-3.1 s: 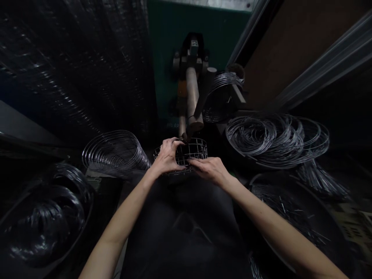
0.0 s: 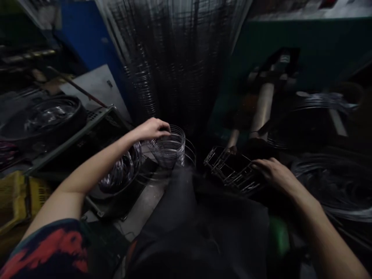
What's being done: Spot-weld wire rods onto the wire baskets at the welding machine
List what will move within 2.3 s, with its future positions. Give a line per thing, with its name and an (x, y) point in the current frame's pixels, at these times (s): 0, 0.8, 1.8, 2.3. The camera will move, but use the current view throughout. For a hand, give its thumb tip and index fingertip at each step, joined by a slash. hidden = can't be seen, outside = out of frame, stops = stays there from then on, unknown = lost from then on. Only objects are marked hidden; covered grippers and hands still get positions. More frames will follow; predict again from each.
oval wire basket: (166, 157) (168, 140) (177, 138) (177, 138)
oval wire basket: (234, 170) (229, 222) (216, 204) (221, 201)
oval wire ring: hidden hidden (314, 150) (224, 198)
left hand: (169, 133)/(169, 133) (167, 149)/(169, 147) (202, 172)/(200, 164) (201, 175)/(200, 167)
right hand: (252, 162)/(249, 166) (281, 219)/(269, 218) outside/(363, 150) (268, 216)/(266, 206)

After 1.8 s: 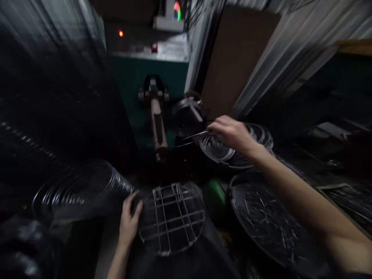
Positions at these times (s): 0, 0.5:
oval wire basket: (172, 219) (174, 211)
oval wire ring: (195, 138) (173, 208)
right hand: (212, 128)/(209, 129) (203, 195)/(200, 187)

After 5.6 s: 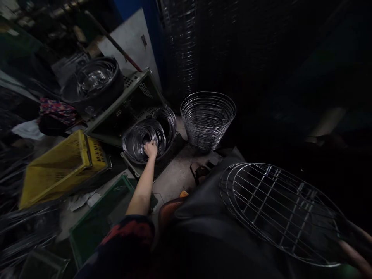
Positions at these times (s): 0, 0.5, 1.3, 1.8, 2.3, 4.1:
oval wire basket: hidden (295, 210) (295, 210) (295, 210) (296, 203) (289, 202)
oval wire ring: hidden (297, 210) (297, 210) (297, 210) (298, 204) (291, 203)
oval wire ring: (142, 141) (142, 144) (296, 234) (280, 205) (289, 200) (278, 198)
left hand: (155, 141)/(153, 141) (140, 136)/(137, 137) (308, 165)/(310, 164) (239, 151)/(238, 149) (246, 163)/(246, 156) unknown

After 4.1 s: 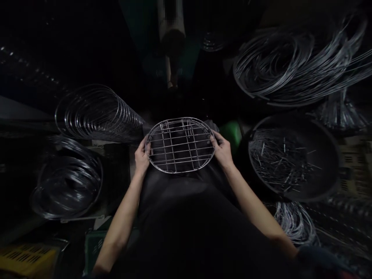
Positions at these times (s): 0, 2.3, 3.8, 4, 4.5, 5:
oval wire basket: (181, 146) (188, 126) (177, 108) (173, 100) (171, 102) (169, 96)
right hand: (210, 134)/(207, 128) (266, 144)/(264, 143) (182, 123)/(174, 121) (181, 114)/(173, 113) (178, 112)/(172, 110) (174, 99)/(169, 95)

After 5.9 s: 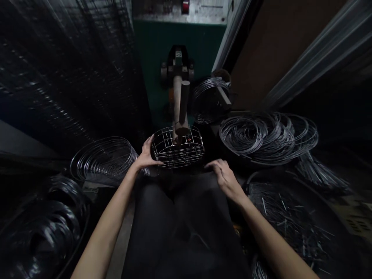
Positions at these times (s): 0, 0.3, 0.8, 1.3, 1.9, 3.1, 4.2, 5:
oval wire basket: (177, 147) (174, 150) (181, 168) (182, 162) (182, 158) (177, 141) (179, 157) (181, 168)
left hand: (165, 161)/(155, 132) (163, 161)/(145, 137) (175, 181)/(175, 157) (178, 174)/(175, 151) (176, 170)/(174, 146) (168, 164)/(157, 134) (168, 167)/(151, 140) (178, 179)/(178, 157)
right hand: (212, 162)/(205, 167) (213, 199)/(210, 201) (182, 175)/(179, 169) (186, 169)/(178, 163) (186, 164)/(177, 158) (263, 181)/(258, 178) (266, 198)/(267, 201) (188, 179)/(184, 170)

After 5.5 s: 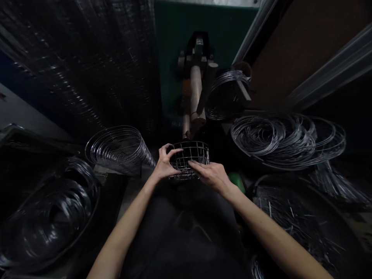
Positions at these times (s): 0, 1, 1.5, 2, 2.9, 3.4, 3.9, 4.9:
oval wire basket: (187, 160) (187, 156) (188, 150) (186, 144) (187, 161) (185, 157) (184, 153) (181, 147)
left hand: (182, 171)/(181, 150) (182, 161)/(181, 140) (183, 151)/(181, 131) (182, 145)/(178, 124) (183, 174)/(183, 147) (184, 169)/(185, 146) (184, 164)/(185, 141) (183, 150)/(182, 127)
right hand: (197, 170)/(187, 162) (193, 156)/(187, 151) (196, 145)/(196, 145) (197, 137)/(196, 136) (200, 174)/(199, 171) (192, 166)/(187, 159) (192, 160)/(186, 153) (195, 141)/(195, 141)

